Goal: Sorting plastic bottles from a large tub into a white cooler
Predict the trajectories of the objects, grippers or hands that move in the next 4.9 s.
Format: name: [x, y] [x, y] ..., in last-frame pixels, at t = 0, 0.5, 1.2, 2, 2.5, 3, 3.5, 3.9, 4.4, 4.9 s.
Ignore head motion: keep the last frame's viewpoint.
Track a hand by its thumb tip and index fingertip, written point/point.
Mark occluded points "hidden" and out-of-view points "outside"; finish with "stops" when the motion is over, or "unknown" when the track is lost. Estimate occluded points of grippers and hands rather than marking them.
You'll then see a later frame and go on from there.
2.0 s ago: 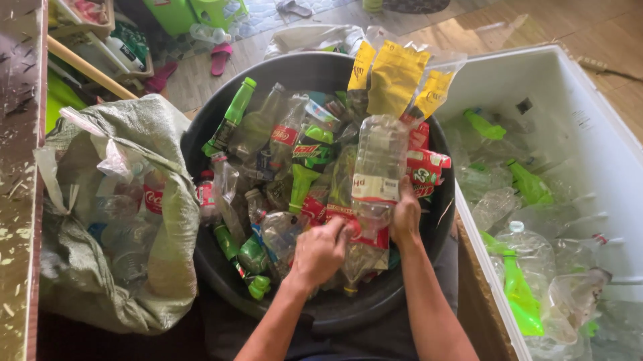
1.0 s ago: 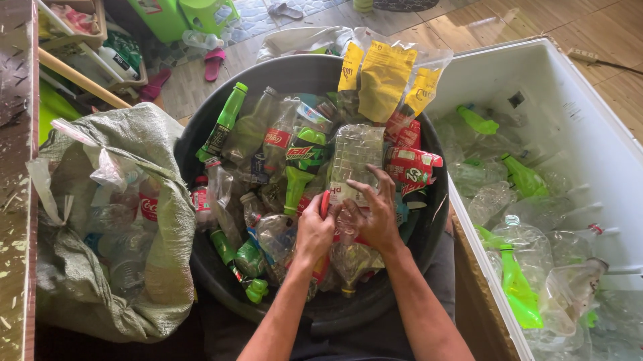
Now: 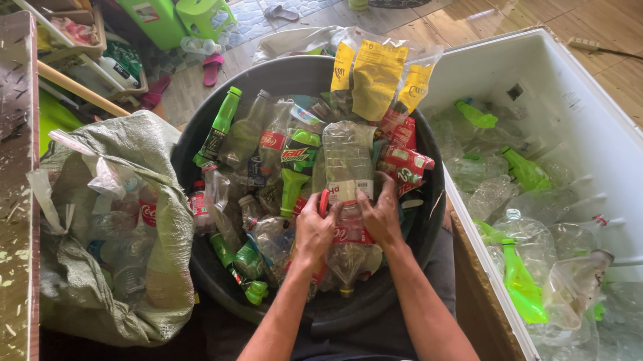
small red cutter: [323, 202] [324, 188] [327, 191] [334, 201] [342, 205] [341, 203] [342, 202] [319, 202] [326, 195] [323, 197]
left hand: [341, 204]/[334, 197] [324, 188]/[317, 195] [326, 190]/[319, 198] [334, 200]/[327, 204] [346, 206]/[340, 207] [348, 212]/[340, 206] [345, 210]/[338, 206] [334, 202]/[324, 201] [350, 191]/[326, 188] [345, 194]/[335, 191]
right hand: [358, 192]/[377, 172] [354, 183]/[372, 165] [361, 176]/[370, 161] [364, 178]/[370, 162] [377, 181]/[385, 167] [344, 194]/[361, 196] [343, 201]/[356, 188] [358, 196]/[363, 192] [356, 191]/[361, 195] [365, 190]/[367, 195]

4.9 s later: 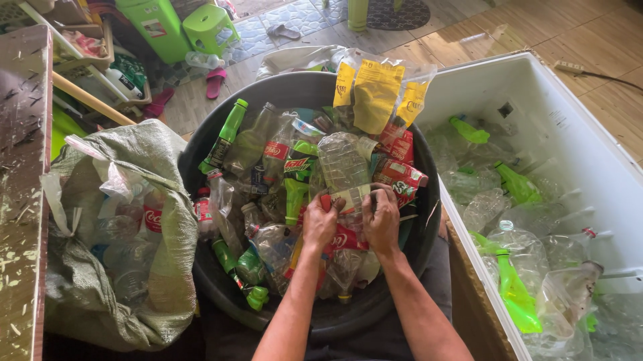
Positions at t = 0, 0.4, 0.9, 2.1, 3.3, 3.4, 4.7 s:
clear ribbed plastic bottle: [347, 178] [346, 177] [349, 178] [358, 173] [362, 173] [362, 173] [348, 181]
small red cutter: [325, 202] [322, 202] [324, 203] [337, 207] [342, 210] [344, 210] [330, 205]
left hand: [347, 198]/[337, 196] [342, 202]/[335, 204] [342, 202]/[336, 207] [357, 208]/[337, 208] [352, 210]/[341, 208] [355, 209]/[342, 211] [339, 207]/[337, 200]
right hand: [367, 195]/[368, 200] [346, 198]/[365, 192] [378, 196]/[385, 187] [356, 191]/[367, 188] [360, 190]/[372, 190] [359, 191]/[371, 190] [374, 185]/[391, 179]

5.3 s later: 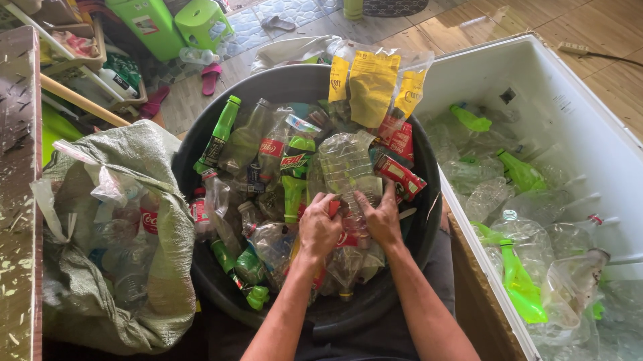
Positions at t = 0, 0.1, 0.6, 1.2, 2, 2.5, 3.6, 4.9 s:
clear ribbed plastic bottle: [351, 178] [351, 178] [353, 175] [363, 171] [339, 178] [333, 199] [350, 245] [335, 213]
small red cutter: [333, 208] [332, 208] [333, 221] [304, 214] [318, 212] [309, 210] [318, 212] [304, 212]
left hand: [343, 210]/[343, 208] [344, 211]/[344, 210] [350, 228]/[348, 227] [326, 205]/[313, 188] [339, 211]/[335, 207] [329, 209]/[328, 213] [344, 213]/[336, 207] [322, 215]/[322, 203]
right hand: [350, 193]/[371, 177] [350, 194]/[371, 177] [357, 188]/[378, 172] [377, 185]/[381, 170] [343, 204]/[346, 202] [331, 213]/[332, 209] [345, 209]/[347, 201] [341, 214]/[341, 203]

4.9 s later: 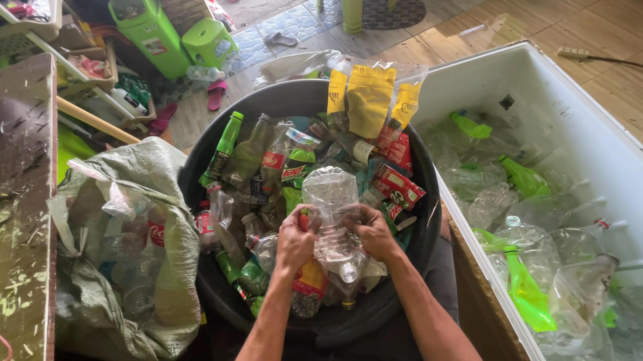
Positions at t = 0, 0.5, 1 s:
small red cutter: [304, 221] [310, 230] [307, 239]
left hand: [322, 223]/[321, 212] [323, 234]/[310, 223] [321, 238]/[320, 231]
right hand: [341, 222]/[341, 211] [345, 218]/[340, 216] [347, 229]/[345, 232]

